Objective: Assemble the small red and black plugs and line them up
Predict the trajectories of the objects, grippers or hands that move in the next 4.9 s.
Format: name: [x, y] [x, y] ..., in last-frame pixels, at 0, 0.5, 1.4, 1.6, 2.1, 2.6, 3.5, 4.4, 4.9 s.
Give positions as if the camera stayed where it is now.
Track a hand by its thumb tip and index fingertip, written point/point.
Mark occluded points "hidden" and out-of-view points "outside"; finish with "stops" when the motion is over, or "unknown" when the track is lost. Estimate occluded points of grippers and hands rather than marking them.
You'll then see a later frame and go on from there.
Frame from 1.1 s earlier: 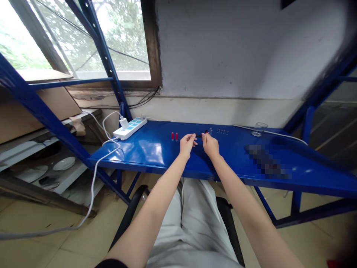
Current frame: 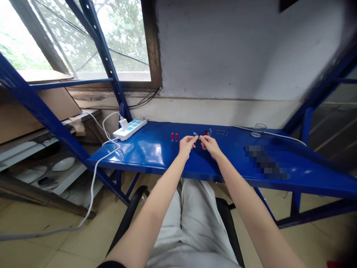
black plug cap: [195, 139] [196, 140] [198, 141] [207, 138] stops
clear plug body: [196, 135] [196, 135] [201, 138] [210, 135] [209, 136] [210, 136] [210, 136] hidden hidden
left hand: [198, 135]/[195, 138] [195, 135]/[196, 137] [193, 137]/[195, 138] [194, 138]/[196, 139] [195, 139]/[197, 140] [195, 140]/[197, 140] [196, 141]/[198, 142] [179, 141]/[176, 129] [178, 139]/[181, 137]
right hand: [200, 136]/[200, 141] [198, 138]/[198, 142] [197, 142]/[200, 144] [206, 140]/[208, 141] [207, 138]/[207, 140] [209, 139]/[209, 140] [209, 140]/[210, 140] [209, 135]/[209, 134] [207, 136]/[206, 135]

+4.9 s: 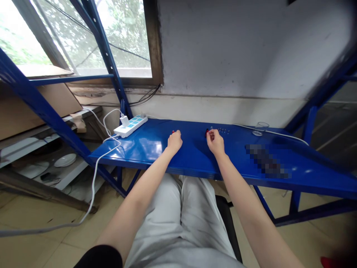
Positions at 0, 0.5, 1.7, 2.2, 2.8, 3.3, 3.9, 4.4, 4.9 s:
red plug cap: hidden [192, 134] [188, 133] [194, 139] [200, 138] [209, 138] stops
clear plug body: hidden [197, 134] [196, 133] [194, 135] hidden hidden [210, 135] stops
left hand: [179, 137]/[182, 135] [189, 134]/[191, 133] [187, 132]/[187, 133] [194, 136]/[193, 137] [193, 136]/[192, 136] [194, 138]/[194, 139] [194, 138]/[194, 139] [194, 139]/[194, 140] [194, 144]/[195, 145]
right hand: [208, 134]/[208, 133] [199, 137]/[199, 133] [201, 136]/[199, 134] [195, 140]/[194, 139] [199, 140]/[200, 142] [208, 140]/[209, 142] stops

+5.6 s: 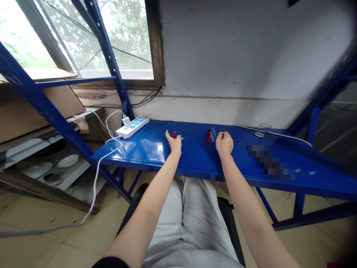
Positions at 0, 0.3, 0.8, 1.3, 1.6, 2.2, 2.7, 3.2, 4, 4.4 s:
red plug cap: [175, 134] [174, 134] [176, 134] [193, 137] [193, 136] [193, 134] [192, 135] [181, 133] [179, 125] [182, 127]
clear plug body: hidden hidden hidden [197, 140] [197, 138] [198, 136] [197, 136] [199, 134] [206, 131] [206, 131]
left hand: [180, 135]/[167, 130] [180, 136]/[168, 131] [181, 131]/[179, 131] [193, 134]/[192, 134] [192, 133]/[191, 134] [194, 135]/[193, 134] [193, 135]/[193, 135] [186, 131]/[185, 134] [183, 125]/[182, 128] [186, 129]/[184, 131]
right hand: [221, 133]/[219, 134] [223, 131]/[220, 133] [203, 138]/[202, 139] [197, 140]/[196, 142] [196, 140]/[197, 140] [198, 139]/[196, 137] [199, 139]/[196, 136] [203, 142]/[201, 141] [208, 118]/[208, 118] [206, 129]/[207, 129]

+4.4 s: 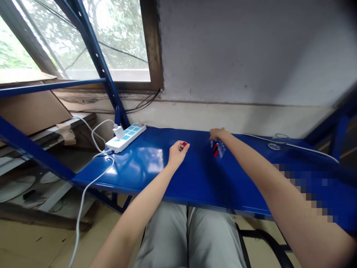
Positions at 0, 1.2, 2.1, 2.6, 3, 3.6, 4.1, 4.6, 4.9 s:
red plug cap: [185, 144] [197, 153] [213, 158] [213, 160] [214, 161] [215, 158] [215, 160] [214, 159] [212, 156]
clear plug body: [212, 144] [219, 134] [222, 161] [224, 161] [224, 160] [219, 158] [218, 160] stops
left hand: [189, 145]/[187, 146] [201, 154]/[199, 153] [219, 162]/[214, 162] [218, 165]/[221, 153] [213, 159]/[214, 158] [210, 156]/[210, 154] [212, 158]/[214, 156] [214, 160]/[214, 155] [213, 159]/[212, 159]
right hand: [212, 141]/[213, 141] [218, 137]/[216, 136] [221, 160]/[223, 161] [222, 162]/[224, 160] [223, 161]/[223, 161] [219, 163]/[219, 164] [219, 161]/[218, 162] [216, 160]/[215, 160] [215, 161]/[214, 159]

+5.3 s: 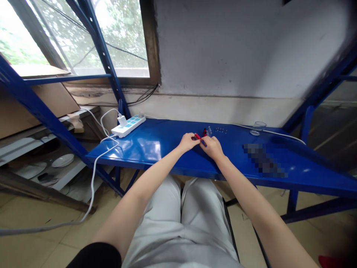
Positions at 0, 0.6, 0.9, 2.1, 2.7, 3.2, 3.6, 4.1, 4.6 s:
red plug cap: [205, 138] [205, 138] [205, 138] [205, 138] [202, 139] [201, 139] [196, 138] stops
red plug cap: [198, 137] [164, 134] stops
clear plug body: [209, 136] [209, 136] [209, 136] [209, 136] [209, 136] [208, 136] [208, 136] [202, 139] [201, 141]
clear plug body: [201, 141] [164, 138] stops
left hand: [200, 141]/[198, 141] [165, 138]/[163, 139] [163, 138]/[162, 139] [203, 143]/[205, 132] [205, 139]/[205, 136] [200, 139]/[201, 139] [194, 138]/[193, 138] stops
right hand: [201, 141]/[201, 142] [200, 141]/[198, 140] [204, 139]/[202, 139] [210, 142]/[211, 141] [209, 140]/[210, 140] [208, 140]/[210, 140] [208, 140]/[210, 140] [206, 142]/[206, 143] [204, 143]/[204, 144]

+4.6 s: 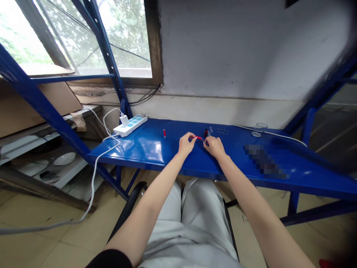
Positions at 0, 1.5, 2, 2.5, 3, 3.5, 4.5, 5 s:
red plug cap: [199, 138] [201, 141] [194, 132] [169, 134] stops
clear plug body: [203, 141] [204, 143] [194, 136] [169, 137] stops
left hand: [196, 137]/[195, 138] [200, 141]/[201, 140] [193, 130]/[194, 130] [168, 131]/[171, 131] [167, 131]/[169, 131] [167, 131]/[169, 131] [197, 128]/[199, 120] [204, 139]/[207, 133]

